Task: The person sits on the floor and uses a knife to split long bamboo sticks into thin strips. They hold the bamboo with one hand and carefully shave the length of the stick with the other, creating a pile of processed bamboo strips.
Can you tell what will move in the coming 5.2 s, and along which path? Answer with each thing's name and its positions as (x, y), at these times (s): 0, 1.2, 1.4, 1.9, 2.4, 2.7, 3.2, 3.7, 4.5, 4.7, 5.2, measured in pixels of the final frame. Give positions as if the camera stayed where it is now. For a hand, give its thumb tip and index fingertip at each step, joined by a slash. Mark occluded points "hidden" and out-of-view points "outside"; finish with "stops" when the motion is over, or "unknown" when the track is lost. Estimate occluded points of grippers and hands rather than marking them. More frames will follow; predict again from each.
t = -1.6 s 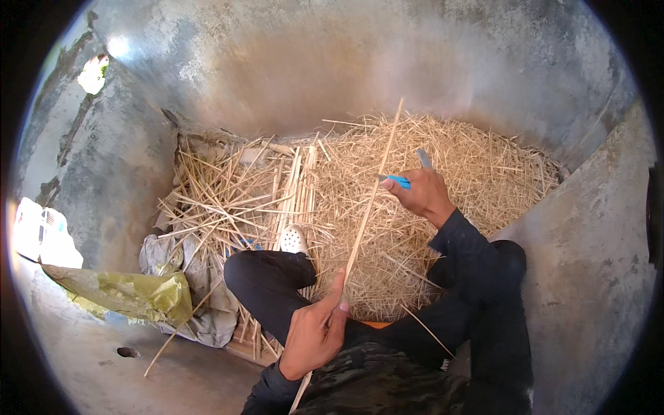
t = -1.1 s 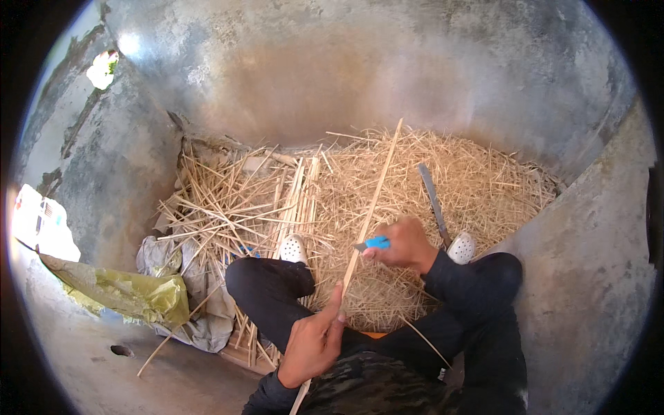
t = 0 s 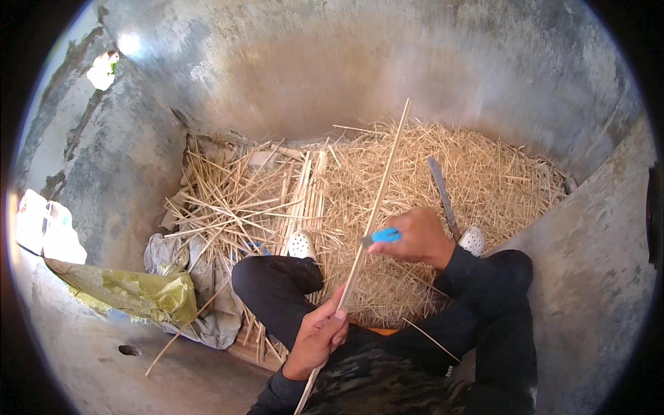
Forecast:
long bamboo strip: (359, 257) (404, 274) (364, 276) (353, 264) (341, 250) (353, 256) (349, 254) (364, 258) (356, 260) (362, 255) (374, 267)
blue utility knife: (385, 237) (466, 140) (456, 197) (410, 327) (420, 211) (384, 197) (369, 235) (407, 179) (378, 231) (385, 221) (404, 191)
left hand: (344, 313)/(347, 285) (370, 343)/(372, 314) (351, 325)/(350, 296) unknown
right hand: (383, 224)/(402, 222) (451, 131)/(462, 153) (444, 148)/(460, 173) (419, 338)/(430, 326) (402, 219)/(416, 217) (374, 204)/(405, 207) (362, 234)/(392, 232) (396, 179)/(416, 182) (368, 249)/(397, 230) (371, 237)/(401, 220) (392, 198)/(414, 200)

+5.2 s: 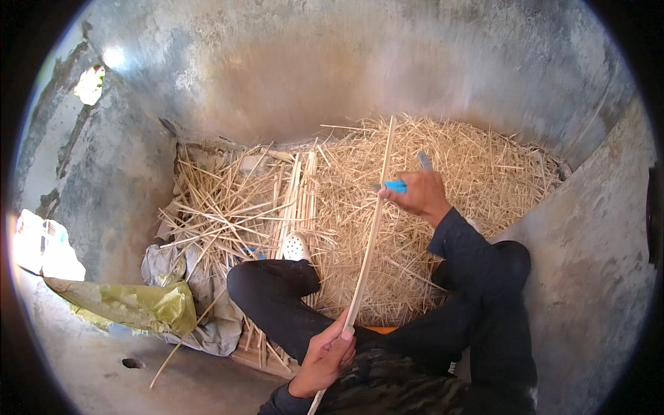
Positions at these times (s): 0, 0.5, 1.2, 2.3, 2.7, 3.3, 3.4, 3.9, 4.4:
long bamboo strip: (366, 268) (398, 276) (346, 245) (374, 256) (379, 264) (355, 258) (358, 264) (364, 258) (349, 254)
blue utility knife: (394, 187) (458, 147) (368, 228) (404, 192) (396, 205) (382, 227) (389, 220) (385, 255) (376, 237)
left hand: (351, 333)/(354, 305) (361, 350)/(368, 326) (335, 319)/(332, 290) (357, 333)/(353, 302) (347, 339)/(354, 315) (341, 324)/(354, 314) (344, 328)/(354, 316) (344, 316)/(358, 313) (330, 316)/(348, 320)
right hand: (382, 196)/(406, 195) (446, 139)/(462, 161) (354, 239)/(388, 227) (398, 190)/(418, 189) (463, 123)/(471, 155) (370, 235)/(394, 227) (376, 218)/(397, 214) (377, 246)/(401, 239) (363, 249)/(393, 239)

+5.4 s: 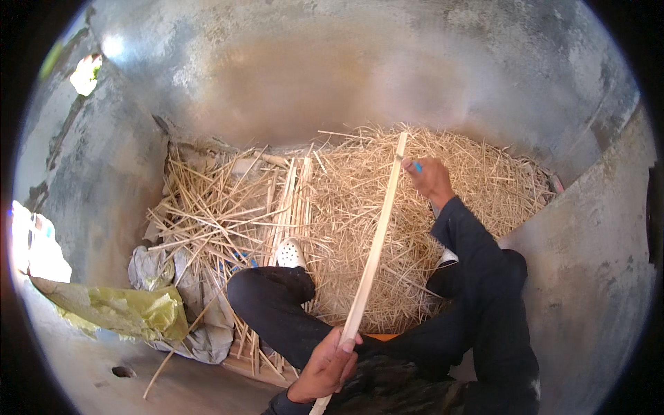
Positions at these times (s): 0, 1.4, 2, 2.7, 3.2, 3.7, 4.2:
long bamboo strip: (369, 274) (355, 273) (353, 253) (358, 266) (382, 269) (360, 265) (357, 268)
blue utility knife: (416, 166) (393, 183) (386, 257) (387, 212) (391, 216) (394, 220) (383, 241)
left hand: (349, 340)/(359, 341) (342, 345)/(350, 341) (331, 319)/(343, 330) (335, 343)/(345, 354) (350, 345)/(358, 354) (345, 335)/(349, 342) (340, 336)/(348, 346)
right hand: (396, 172)/(414, 184) (379, 185)/(400, 188) (374, 264)/(398, 253) (371, 231)/(393, 221) (455, 117)/(462, 144) (371, 247)/(399, 239) (367, 260)/(395, 245)

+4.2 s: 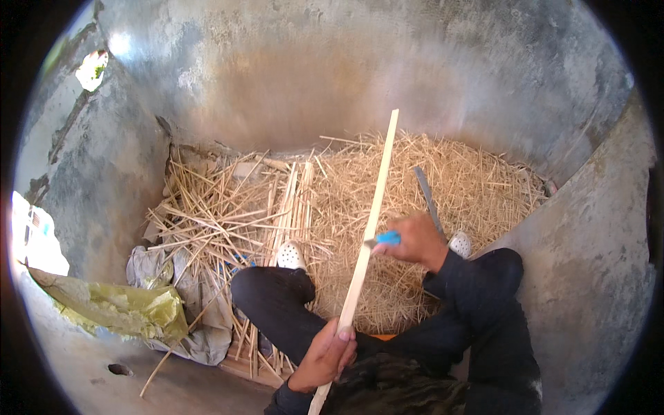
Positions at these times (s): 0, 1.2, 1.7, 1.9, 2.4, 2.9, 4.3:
long bamboo strip: (362, 262) (370, 266) (359, 268) (359, 268) (349, 277) (345, 273) (370, 285)
blue utility knife: (386, 239) (423, 193) (382, 251) (384, 243) (376, 220) (381, 196) (409, 205)
left hand: (346, 328)/(354, 338) (356, 328)/(360, 330) (360, 282)/(371, 268) (363, 285)/(373, 268) (348, 298)/(360, 284) (342, 292)/(356, 280) (360, 309)/(376, 302)
right hand: (372, 256)/(398, 243) (412, 183)/(415, 205) (370, 259)/(395, 253) (370, 257)/(401, 244) (367, 230)/(387, 223) (366, 205)/(394, 202) (394, 212)/(408, 216)

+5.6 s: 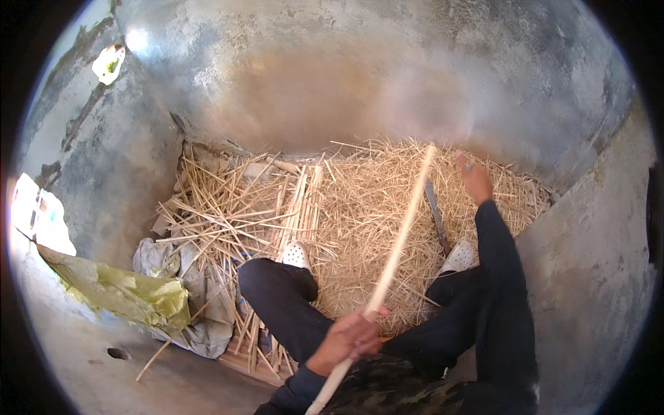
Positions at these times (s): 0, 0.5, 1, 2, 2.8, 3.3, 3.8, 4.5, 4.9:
long bamboo strip: (385, 282) (360, 274) (360, 278) (361, 275) (378, 279) (363, 270) (367, 276) (368, 278) (378, 280)
blue utility knife: hidden (385, 245) (403, 195) (383, 253) (418, 200) (383, 252) (403, 205) (398, 231) (396, 233)
left hand: (372, 313)/(385, 313) (359, 299)/(371, 298) (355, 307)/(367, 305) (362, 314)/(359, 285) (371, 319)/(369, 288) (354, 314)/(351, 285) (354, 319)/(354, 283) (353, 325)/(353, 287) (365, 324)/(360, 292)
right hand: (460, 151)/(470, 172) (371, 256)/(394, 252) (388, 204)/(414, 198) (371, 262)/(398, 253) (397, 211)/(422, 213) (371, 259)/(394, 252) (390, 210)/(410, 217) (388, 236)/(413, 235) (464, 147)/(476, 171)

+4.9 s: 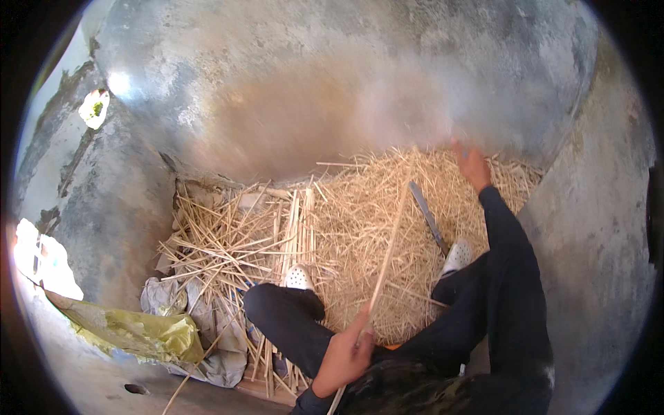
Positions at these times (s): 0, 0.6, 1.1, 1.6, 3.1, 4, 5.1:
long bamboo strip: (379, 288) (368, 287) (375, 287) (374, 285) (365, 296) (351, 275) (356, 280)
blue utility knife: (392, 241) (388, 244) (402, 209) (400, 181) (407, 166) (380, 233) (386, 226)
left hand: (371, 332)/(363, 302) (372, 327)/(363, 299) (369, 330)/(365, 302) (367, 332)/(363, 305) (356, 328)/(372, 315) (342, 308)/(355, 319) (354, 315)/(361, 319)
right hand: (448, 148)/(464, 169) (377, 256)/(401, 250) (388, 215)/(408, 218) (387, 183)/(415, 188) (393, 166)/(412, 184) (366, 246)/(390, 240) (372, 235)/(392, 235)

